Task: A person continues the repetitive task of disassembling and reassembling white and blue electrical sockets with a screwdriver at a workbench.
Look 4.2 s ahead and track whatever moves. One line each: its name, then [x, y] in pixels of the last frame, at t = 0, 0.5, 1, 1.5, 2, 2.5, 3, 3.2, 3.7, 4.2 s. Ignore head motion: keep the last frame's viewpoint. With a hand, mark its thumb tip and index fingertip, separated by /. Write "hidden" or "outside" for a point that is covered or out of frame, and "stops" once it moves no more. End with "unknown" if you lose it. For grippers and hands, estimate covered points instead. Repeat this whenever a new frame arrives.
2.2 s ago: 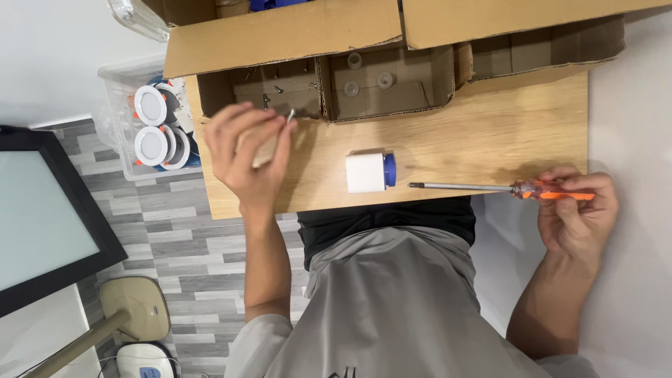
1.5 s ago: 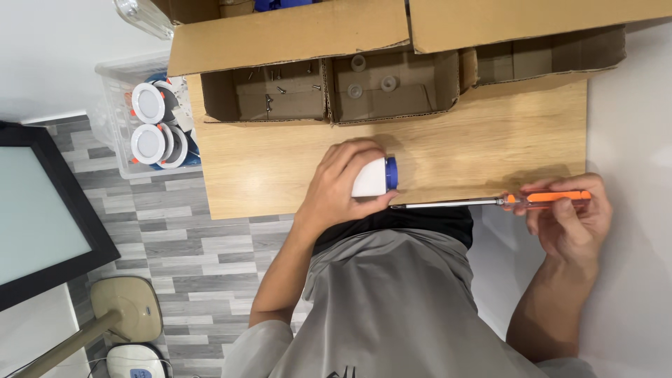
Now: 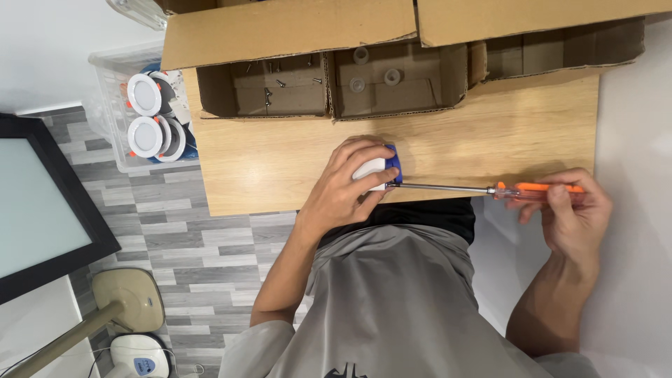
right hand: [554, 185]/[546, 187] [530, 208]/[542, 194] [526, 199]/[528, 185] [529, 185]/[520, 189] [542, 183]/[518, 185] [518, 208]/[533, 196] [519, 201]/[525, 190] [514, 206]/[532, 188] [520, 203]/[532, 193] [520, 195]/[526, 187]

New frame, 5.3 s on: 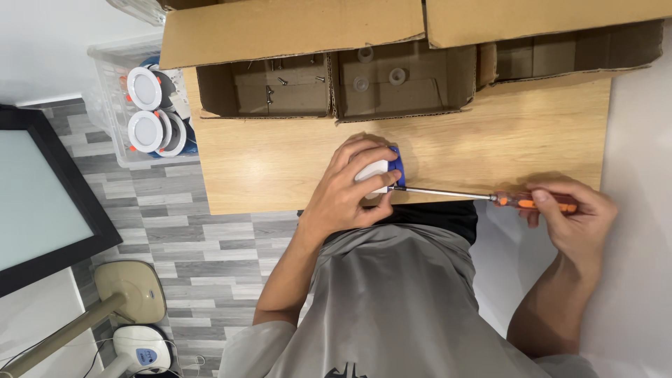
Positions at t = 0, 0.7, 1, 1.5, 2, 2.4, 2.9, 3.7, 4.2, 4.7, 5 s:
orange-handled screwdriver: [490, 197] [491, 197] [495, 196] [508, 200] [512, 193] [506, 169] [487, 154] [466, 155] [465, 153] [466, 155] [465, 161]
white socket base: [373, 173] [373, 173] [374, 173] [373, 174] [375, 173] [372, 177] [380, 182] [371, 187] [368, 181] [370, 179] [385, 178]
blue socket insert with hinged lid: [397, 167] [396, 167] [397, 167] [395, 168] [395, 173] [397, 175] [398, 178] [389, 180] [386, 178] [384, 179] [401, 212]
small metal screw: [391, 188] [391, 188] [392, 187] [396, 187] [342, 146] [287, 105] hidden hidden hidden hidden hidden
left hand: [390, 187]/[397, 176] [390, 187]/[396, 181] [391, 187]/[397, 180] [401, 186]/[395, 181] [384, 188]/[378, 187] [287, 106]/[277, 106] [414, 210]/[405, 156] [408, 204]/[400, 157] [403, 198]/[400, 149] [406, 204]/[395, 163] [418, 247]/[418, 204]
right hand: [535, 189]/[534, 187] [538, 190]/[534, 184] [534, 206]/[543, 196] [549, 219]/[566, 218] [553, 208]/[573, 207] [543, 187]/[561, 187] [519, 166]/[538, 153] [496, 166]/[510, 158] [494, 166]/[508, 160] [494, 168]/[512, 154] [461, 200]/[470, 187]

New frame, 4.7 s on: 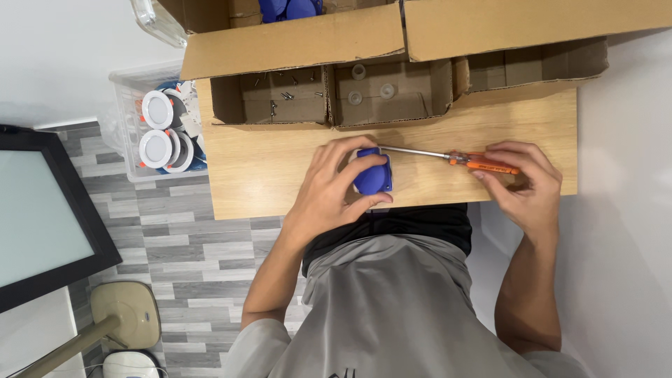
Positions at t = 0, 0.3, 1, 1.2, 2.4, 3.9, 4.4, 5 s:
orange-handled screwdriver: [447, 156] [442, 156] [442, 156] [442, 156] [434, 155] [406, 205] [415, 206] [414, 205]
blue socket insert with hinged lid: [372, 174] [387, 201] [397, 209] [377, 199] [321, 174] [343, 184] [339, 179] [345, 178]
left hand: [392, 197]/[382, 159] [403, 234]/[401, 192] [410, 237]/[409, 197] [388, 224]/[376, 185] [288, 175]/[315, 156] [337, 163]/[357, 168] [330, 157]/[353, 162] [343, 155]/[360, 164]
right hand: [474, 168]/[488, 154] [442, 194]/[449, 181] [422, 186]/[421, 189] [436, 183]/[433, 189] [434, 156]/[430, 155] [421, 207]/[394, 201] [430, 207]/[404, 200] [429, 203]/[401, 201]

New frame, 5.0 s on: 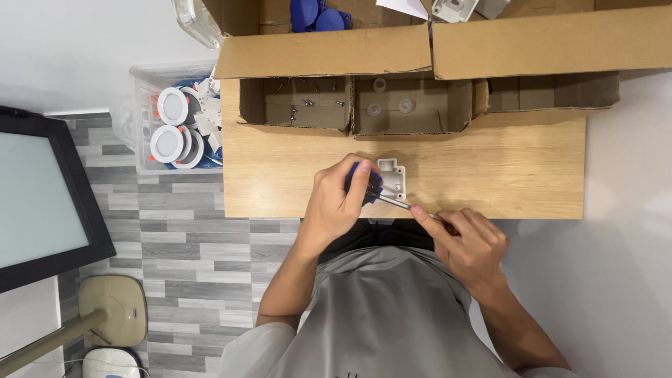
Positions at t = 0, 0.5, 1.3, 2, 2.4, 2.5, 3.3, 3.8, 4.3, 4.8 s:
orange-handled screwdriver: [428, 214] [413, 217] [424, 216] [423, 215] [482, 182] [483, 175] [472, 160] stops
blue socket insert with hinged lid: [364, 184] [364, 184] [366, 183] [366, 181] [343, 167] [349, 170] [384, 192] [409, 197] stops
left hand: [365, 161]/[380, 171] [364, 162]/[379, 170] [362, 160]/[380, 170] [357, 158]/[377, 164] [319, 161]/[347, 149] [326, 170]/[348, 148] [404, 217]/[380, 177] [428, 221]/[418, 167] [429, 220]/[420, 158] [409, 228]/[416, 156]
right hand: [440, 215]/[414, 210] [418, 224]/[401, 211] [435, 216]/[410, 211] [430, 217]/[411, 208] [472, 176]/[466, 166] [469, 167]/[461, 162] [452, 166]/[458, 154] [424, 213]/[432, 179] [410, 217]/[416, 194] [408, 216]/[413, 195]

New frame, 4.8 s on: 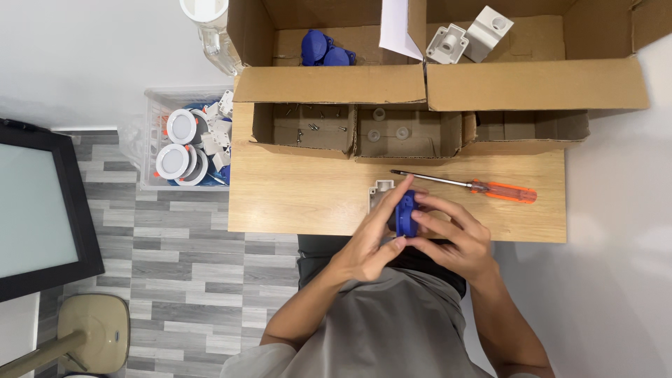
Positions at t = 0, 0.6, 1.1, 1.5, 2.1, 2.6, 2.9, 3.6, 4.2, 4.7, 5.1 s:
blue socket insert with hinged lid: [405, 215] [408, 220] [416, 231] [409, 231] [407, 231] [405, 231] [404, 232] [404, 229] [405, 231] [399, 224] [404, 221]
left hand: [406, 242]/[412, 177] [390, 214]/[412, 185] [402, 232]/[435, 205] [391, 219]/[420, 193] [389, 219]/[423, 201] [389, 218]/[426, 200] [384, 214]/[421, 194] [386, 212]/[425, 197] [397, 231]/[424, 193] [412, 246]/[408, 195] [412, 253]/[405, 191]
right hand: [405, 233]/[410, 212] [418, 242]/[416, 213] [468, 201]/[438, 198] [414, 266]/[412, 216] [436, 265]/[424, 207] [451, 257]/[433, 210] [416, 270]/[430, 213] [449, 245]/[433, 204] [396, 249]/[423, 209] [438, 236]/[431, 202] [421, 225]/[428, 209]

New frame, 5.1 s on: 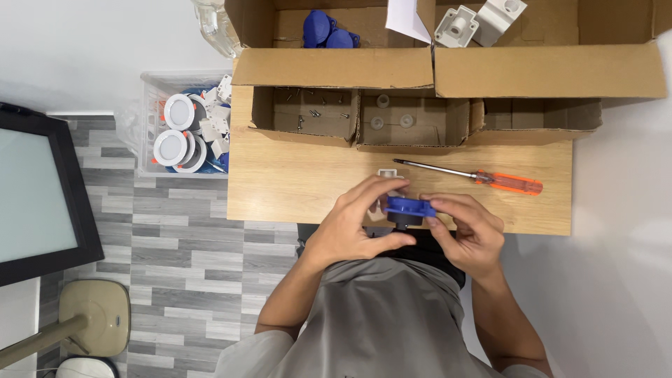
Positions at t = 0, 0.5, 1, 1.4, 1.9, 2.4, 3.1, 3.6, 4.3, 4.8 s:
left hand: [416, 244]/[410, 180] [415, 229]/[414, 189] [407, 216]/[408, 178] [408, 221]/[412, 194] [409, 218]/[408, 180] [412, 221]/[413, 184] [410, 220]/[410, 185] [412, 216]/[409, 177] [413, 225]/[408, 176] [413, 224]/[409, 200]
right hand: [425, 215]/[433, 199] [432, 216]/[434, 187] [419, 219]/[426, 203] [430, 212]/[433, 181] [426, 215]/[424, 206] [429, 211]/[433, 185] [435, 209]/[432, 177] [422, 216]/[425, 191] [420, 217]/[427, 193] [433, 218]/[433, 184]

